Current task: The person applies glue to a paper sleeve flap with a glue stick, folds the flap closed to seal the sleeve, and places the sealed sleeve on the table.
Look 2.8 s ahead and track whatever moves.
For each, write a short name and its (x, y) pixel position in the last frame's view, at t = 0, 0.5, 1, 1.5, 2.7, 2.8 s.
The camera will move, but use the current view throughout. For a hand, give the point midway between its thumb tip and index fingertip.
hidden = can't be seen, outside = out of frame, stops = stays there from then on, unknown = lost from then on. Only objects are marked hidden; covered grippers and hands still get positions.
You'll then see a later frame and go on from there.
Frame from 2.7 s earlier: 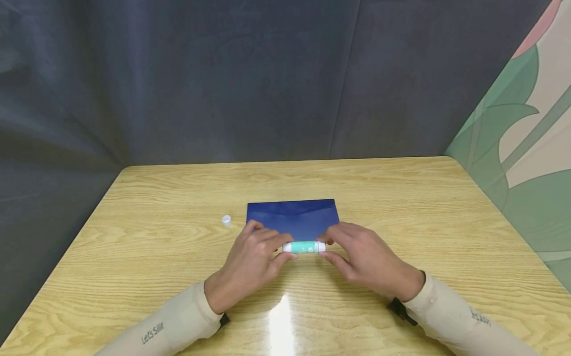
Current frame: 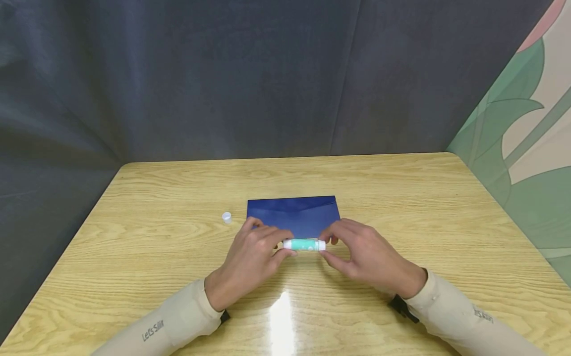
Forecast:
left hand: (301, 249) (303, 249) (303, 249) (305, 251) (285, 239) (269, 227)

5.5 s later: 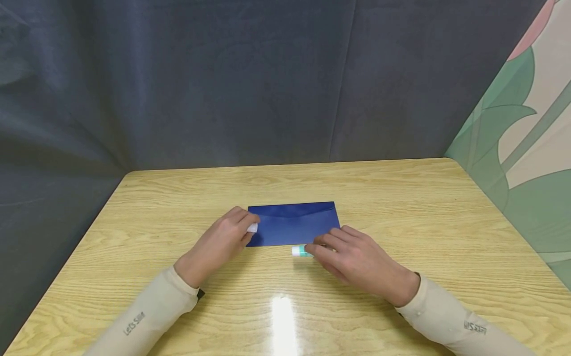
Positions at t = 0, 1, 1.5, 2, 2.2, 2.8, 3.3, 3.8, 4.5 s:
small white glue stick cap: (252, 227) (279, 248) (284, 251) (287, 252) (289, 253) (290, 256) (290, 257) (288, 255) (284, 248)
left hand: (262, 229) (289, 251) (293, 254) (296, 254) (298, 255) (297, 258) (299, 256) (292, 263) (288, 257)

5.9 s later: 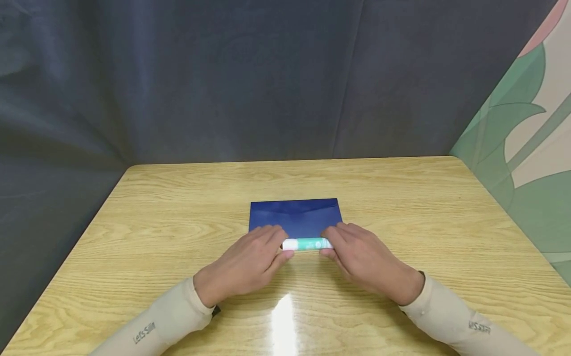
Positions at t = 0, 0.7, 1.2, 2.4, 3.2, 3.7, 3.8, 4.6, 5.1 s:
green and white glue stick: (310, 243) (310, 252) (309, 253) (311, 256) (314, 233) (351, 212) (354, 211) (352, 213) (350, 215)
small white glue stick cap: (289, 244) (290, 252) (290, 253) (292, 254) (303, 228) (342, 205) (345, 204) stops
right hand: (330, 249) (328, 258) (328, 259) (318, 256) (327, 241) (357, 217) (360, 214) (358, 223) (357, 226)

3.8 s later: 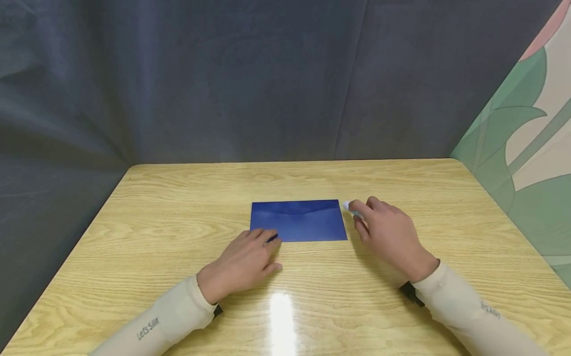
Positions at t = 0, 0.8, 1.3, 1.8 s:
right hand: (361, 215) (360, 224) stops

